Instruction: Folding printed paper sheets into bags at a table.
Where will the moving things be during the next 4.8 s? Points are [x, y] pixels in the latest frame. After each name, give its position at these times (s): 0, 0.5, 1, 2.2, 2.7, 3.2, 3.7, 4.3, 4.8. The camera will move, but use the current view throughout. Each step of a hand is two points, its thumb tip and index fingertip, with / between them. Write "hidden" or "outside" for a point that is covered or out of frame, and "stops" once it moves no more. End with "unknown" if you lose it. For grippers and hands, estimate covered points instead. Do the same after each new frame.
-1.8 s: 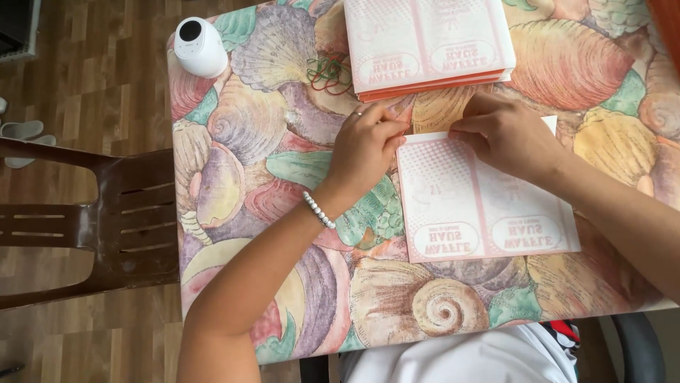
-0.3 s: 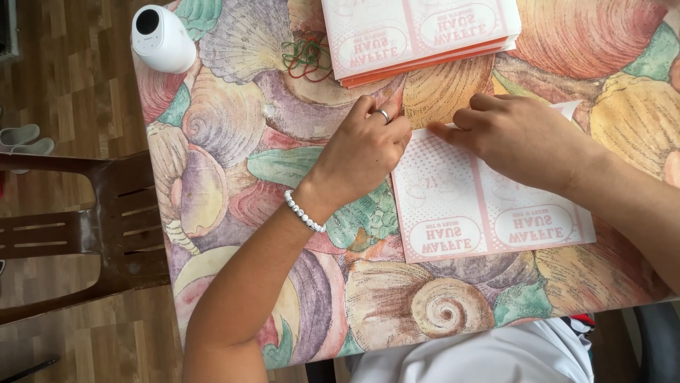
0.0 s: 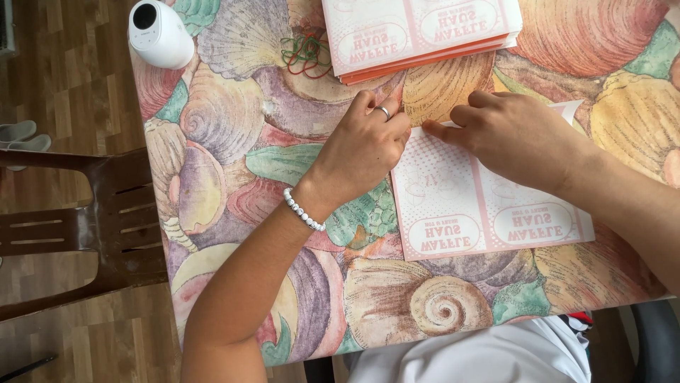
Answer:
left hand: [405, 129]/[394, 141] [406, 134]/[401, 132] [414, 159]/[426, 128] [431, 152]/[455, 124] [442, 148]/[476, 124] [466, 146]/[490, 116] [468, 145]/[494, 114] [459, 150]/[477, 120] [406, 153]/[422, 131]
right hand: [476, 131]/[430, 128] [470, 135]/[424, 128] [491, 133]/[464, 125] [539, 126]/[496, 114] [542, 126]/[515, 119] [544, 123]/[510, 119] [549, 131]/[527, 117] [527, 132]/[511, 120] [460, 143]/[455, 143]

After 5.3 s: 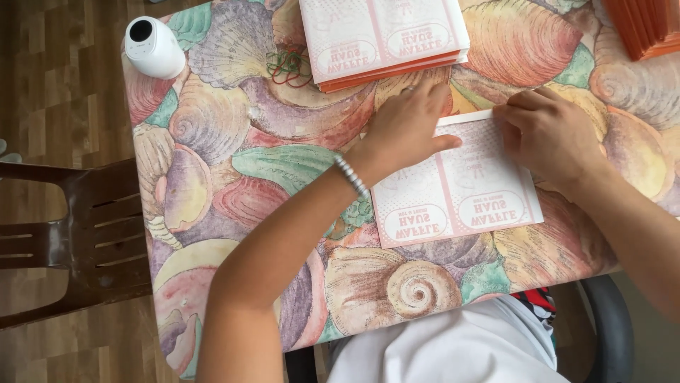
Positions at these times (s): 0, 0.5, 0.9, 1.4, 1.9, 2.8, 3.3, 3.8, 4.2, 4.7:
printed Waffle Haus paper sheet: [447, 177] [463, 160] [470, 103] [455, 98] [420, 76] [445, 190] [437, 191] stops
left hand: [453, 145]/[436, 110] [463, 124]/[455, 120] [398, 112]/[405, 116] [386, 122]/[392, 112] [389, 123]/[392, 127] [347, 148]/[346, 137] [374, 170]/[364, 141] stops
right hand: [509, 119]/[493, 117] [595, 66]/[582, 62] unknown

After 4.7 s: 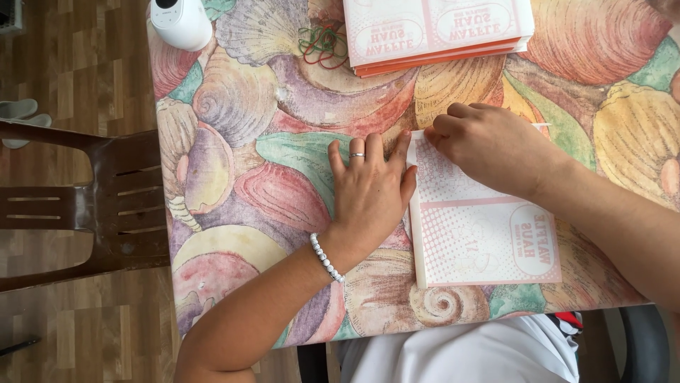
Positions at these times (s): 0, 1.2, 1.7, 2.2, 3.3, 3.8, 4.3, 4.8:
printed Waffle Haus paper sheet: [483, 201] [481, 201] [485, 199] [483, 201] [482, 200] [479, 201] [496, 173] [541, 115]
left hand: [413, 170]/[405, 133] [418, 172]/[435, 128] [423, 158]/[448, 128] [421, 158]/[452, 130] [437, 155]/[467, 127] [450, 139]/[457, 128] [466, 119]/[457, 116] [463, 123]/[474, 111]
right hand: [444, 143]/[445, 145] [532, 136]/[489, 127] [536, 134]/[473, 124] [532, 137]/[490, 127] [538, 137]/[515, 133] [560, 135]/[532, 126] [560, 155]/[543, 87] [583, 100]/[597, 76]

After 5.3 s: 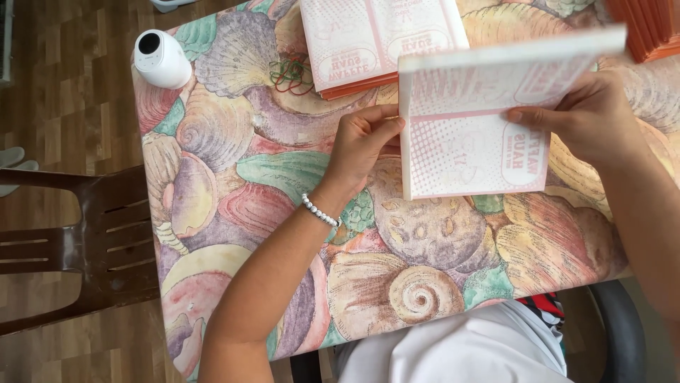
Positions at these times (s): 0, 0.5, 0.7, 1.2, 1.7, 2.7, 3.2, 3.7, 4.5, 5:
printed Waffle Haus paper sheet: [480, 114] [461, 151] [429, 145] [462, 152] [476, 153] [474, 157] [458, 163] [444, 156] [406, 148] [423, 150]
left hand: [403, 123]/[410, 110] [399, 113]/[393, 102] [394, 103]/[392, 84] [432, 146]/[406, 91] [433, 140]/[424, 99] [434, 143]/[422, 138] [431, 139]/[431, 125] [423, 134]/[423, 121] [391, 106]/[392, 102] [396, 119]/[396, 109]
right hand: [514, 117]/[516, 96] [527, 136]/[508, 127] [524, 168]/[490, 89] [461, 132]/[464, 103] [490, 129]/[486, 106] [516, 120]/[523, 108] [510, 131]/[508, 110] [489, 152]/[504, 129] [452, 194]/[465, 143] [484, 141]/[492, 99]

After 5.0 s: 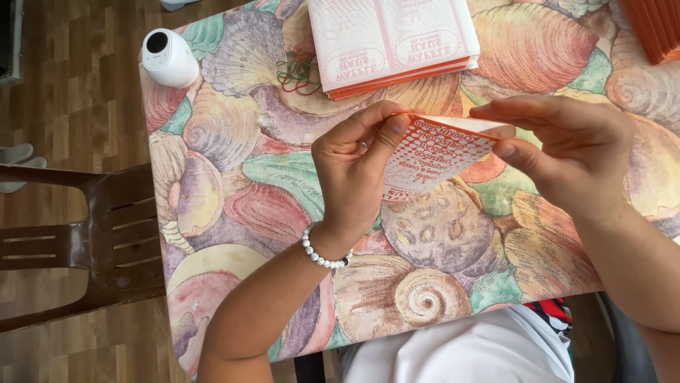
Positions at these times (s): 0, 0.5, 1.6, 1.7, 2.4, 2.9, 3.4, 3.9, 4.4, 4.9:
printed Waffle Haus paper sheet: [430, 152] [435, 145] [479, 161] [482, 172] [440, 100] [448, 108] [453, 140] stops
left hand: [403, 121]/[403, 111] [412, 128]/[408, 116] [429, 130]/[428, 118] [431, 135]/[429, 123] [383, 109]/[379, 105] [390, 127]/[380, 127] [411, 179]/[413, 143] [411, 181]/[414, 135] [413, 181]/[421, 135] [413, 181]/[420, 133]
right hand: [493, 143]/[501, 101] [502, 131]/[507, 120] [553, 102]/[560, 95] [548, 94]/[556, 88] [387, 141]/[405, 134] [411, 136]/[434, 140] [442, 186]/[431, 184] [454, 183]/[438, 178] [446, 187]/[434, 181] [485, 176]/[480, 170]

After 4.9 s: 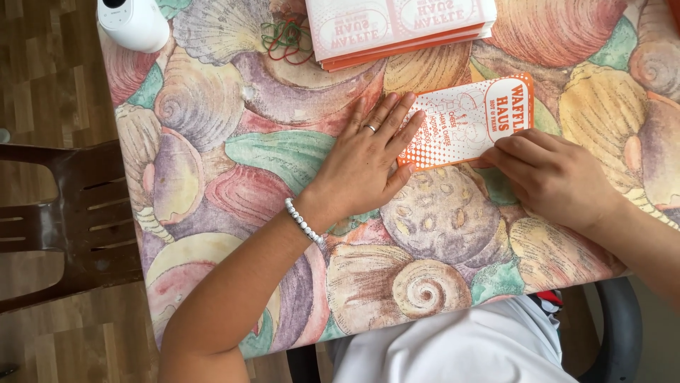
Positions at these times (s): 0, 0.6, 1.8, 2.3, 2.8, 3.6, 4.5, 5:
printed Waffle Haus paper sheet: [463, 122] [464, 122] [463, 122] [461, 125] [459, 121] [454, 123] [527, 127] outside
left hand: [413, 167]/[424, 113] [416, 168]/[421, 114] [414, 166]/[422, 115] [413, 168]/[422, 111] [412, 166]/[419, 112] [408, 171]/[411, 116] [431, 169]/[442, 108] [415, 151]/[424, 93]
right hand: [493, 162]/[487, 155] [509, 159]/[489, 152] [523, 152]/[502, 145] [434, 103]/[440, 109] [518, 108]/[504, 97] [451, 121]/[424, 95] [562, 84]/[548, 90] outside

